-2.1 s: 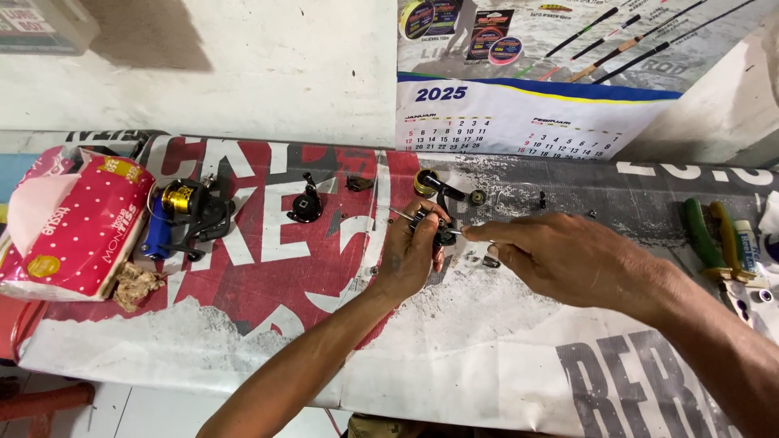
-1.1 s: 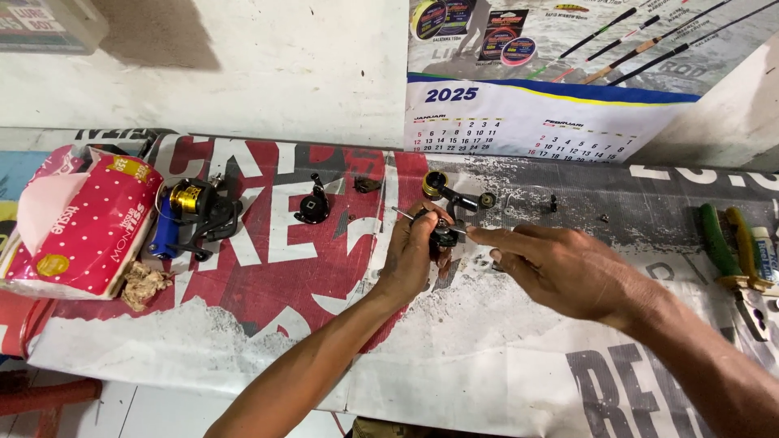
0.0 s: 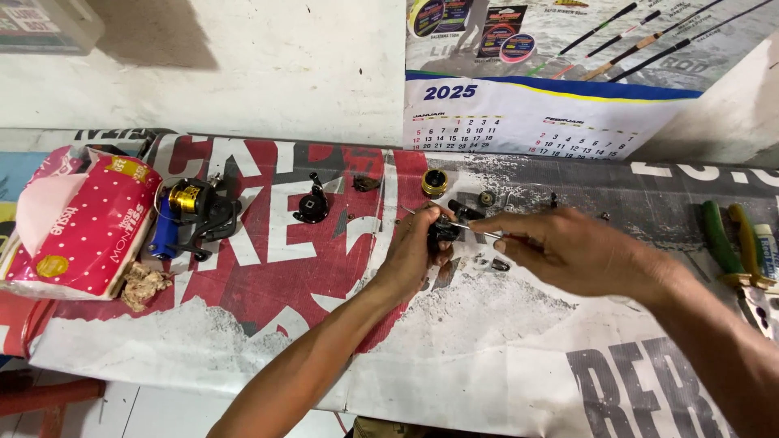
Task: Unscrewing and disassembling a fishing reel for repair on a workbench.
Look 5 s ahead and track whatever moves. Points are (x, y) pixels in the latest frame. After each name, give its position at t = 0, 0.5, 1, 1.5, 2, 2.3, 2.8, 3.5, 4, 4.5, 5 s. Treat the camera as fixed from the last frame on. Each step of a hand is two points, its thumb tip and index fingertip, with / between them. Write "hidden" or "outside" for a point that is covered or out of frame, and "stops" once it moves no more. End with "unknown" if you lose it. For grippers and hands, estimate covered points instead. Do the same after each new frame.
red-handled screwdriver: (499, 236) (490, 241) (502, 241) (500, 232) (492, 236) (490, 239) (488, 241) (494, 229) (494, 237) (485, 239) (483, 244)
left hand: (432, 211)/(453, 224) (427, 210)/(445, 221) (440, 216)/(455, 235) (440, 214)/(451, 235) (424, 205)/(443, 212) (427, 206)/(445, 212) (431, 207)/(446, 223) (430, 207)/(446, 219) (426, 207)/(450, 217) (425, 207)/(442, 212) (431, 207)/(440, 217)
right hand: (504, 246)/(468, 225) (489, 254)/(464, 235) (509, 251)/(473, 240) (505, 240)/(473, 238) (499, 247)/(465, 221) (497, 250)/(461, 224) (495, 254)/(463, 225) (496, 235)/(458, 221) (502, 253)/(467, 224) (492, 254)/(457, 225) (493, 261)/(455, 228)

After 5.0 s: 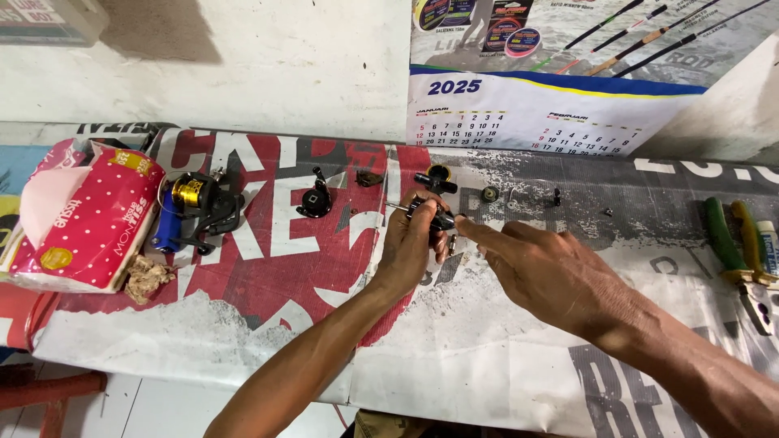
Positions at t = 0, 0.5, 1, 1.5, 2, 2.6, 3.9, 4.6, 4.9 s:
left hand: (435, 201)/(444, 212) (445, 211)/(453, 222) (409, 194)/(437, 201) (427, 198)/(442, 201) (426, 197)/(447, 209) (434, 199)/(445, 210) stops
right hand: (497, 255)/(460, 222) (505, 242)/(464, 229) (498, 241)/(465, 212) (496, 242)/(463, 214) (501, 244)/(465, 216) (497, 233)/(460, 216) (493, 249)/(459, 217) (495, 237)/(459, 219) (496, 243)/(460, 214)

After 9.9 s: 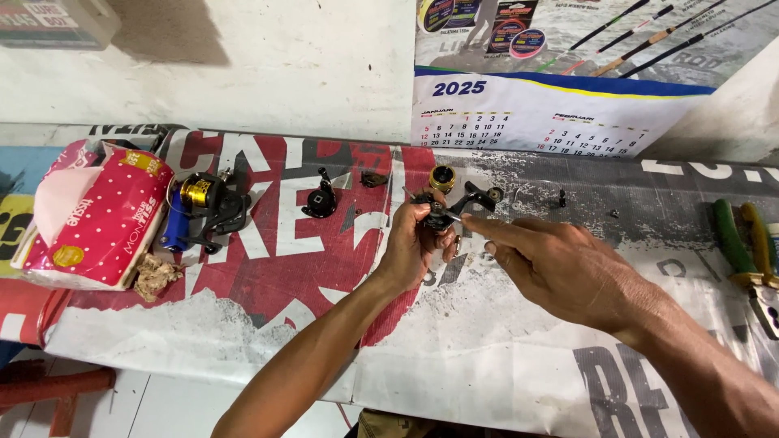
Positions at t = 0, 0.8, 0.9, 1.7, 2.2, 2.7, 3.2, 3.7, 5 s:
red-handled screwdriver: (492, 235) (488, 239) (491, 235) (494, 234) (484, 238) (485, 237) (488, 236) (489, 232) (467, 200)
left hand: (424, 207)/(443, 208) (430, 209)/(445, 214) (431, 210)/(445, 213) (426, 207)/(436, 224) (425, 204)/(442, 209) (427, 193)/(446, 213) (430, 208)/(446, 216) (423, 202)/(442, 204) (427, 199)/(441, 197)
right hand: (502, 250)/(463, 219) (499, 249)/(459, 222) (501, 243)/(459, 220) (503, 248)/(466, 219) (491, 254)/(457, 220) (494, 254)/(458, 219) (501, 245)/(461, 222) (494, 250)/(463, 210) (473, 210)/(449, 185)

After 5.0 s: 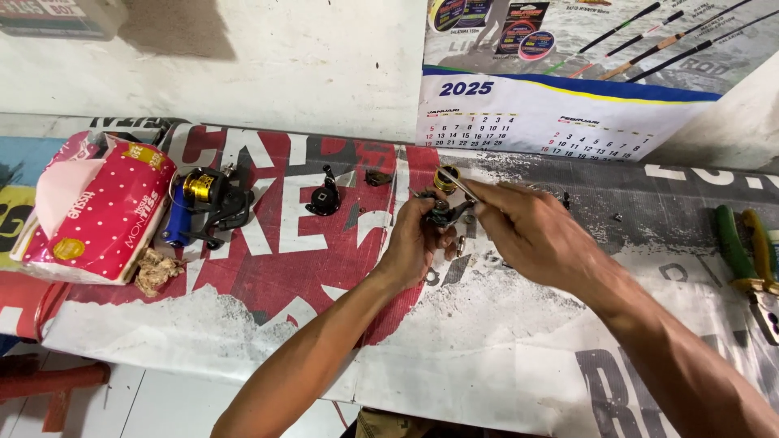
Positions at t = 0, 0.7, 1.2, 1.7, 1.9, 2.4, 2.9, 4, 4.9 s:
red-handled screwdriver: (476, 201) (488, 233) (492, 227) (495, 208) (470, 203) (467, 198) (490, 232) (484, 238) (505, 233)
left hand: (433, 199)/(446, 197) (430, 201)/(443, 202) (429, 202)/(443, 206) (434, 209)/(448, 202) (438, 219)/(447, 200) (446, 212)/(455, 200) (416, 202)/(436, 201) (421, 205)/(441, 209) (428, 202)/(449, 202)
right hand: (482, 211)/(458, 186) (497, 247)/(462, 223) (502, 237)/(461, 217) (486, 232)/(484, 228) (469, 223)/(462, 213) (462, 219)/(463, 212) (494, 242)/(466, 216) (488, 249)/(463, 230) (511, 246)/(484, 224)

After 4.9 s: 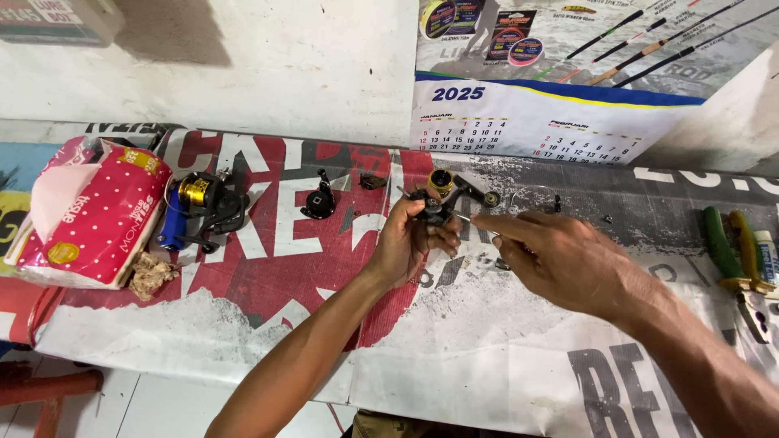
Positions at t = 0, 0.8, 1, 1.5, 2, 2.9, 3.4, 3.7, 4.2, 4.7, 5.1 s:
red-handled screwdriver: (497, 232) (484, 234) (484, 233) (480, 235) (487, 229) (479, 230) (478, 232) (481, 233) (487, 225) (482, 231) (478, 233)
left hand: (421, 203)/(442, 203) (433, 213)/(438, 198) (433, 220)/(442, 209) (432, 210)/(442, 199) (432, 207)/(441, 198) (417, 201)/(433, 193) (426, 210)/(435, 197) stops
right hand: (502, 244)/(476, 224) (488, 243)/(462, 213) (489, 243)/(461, 216) (485, 247)/(456, 228) (494, 236)/(465, 224) (485, 239)/(455, 212) (484, 244)/(452, 221) (487, 246)/(454, 225) (488, 233)/(462, 213) (486, 242)/(459, 218) (482, 245)/(452, 222)

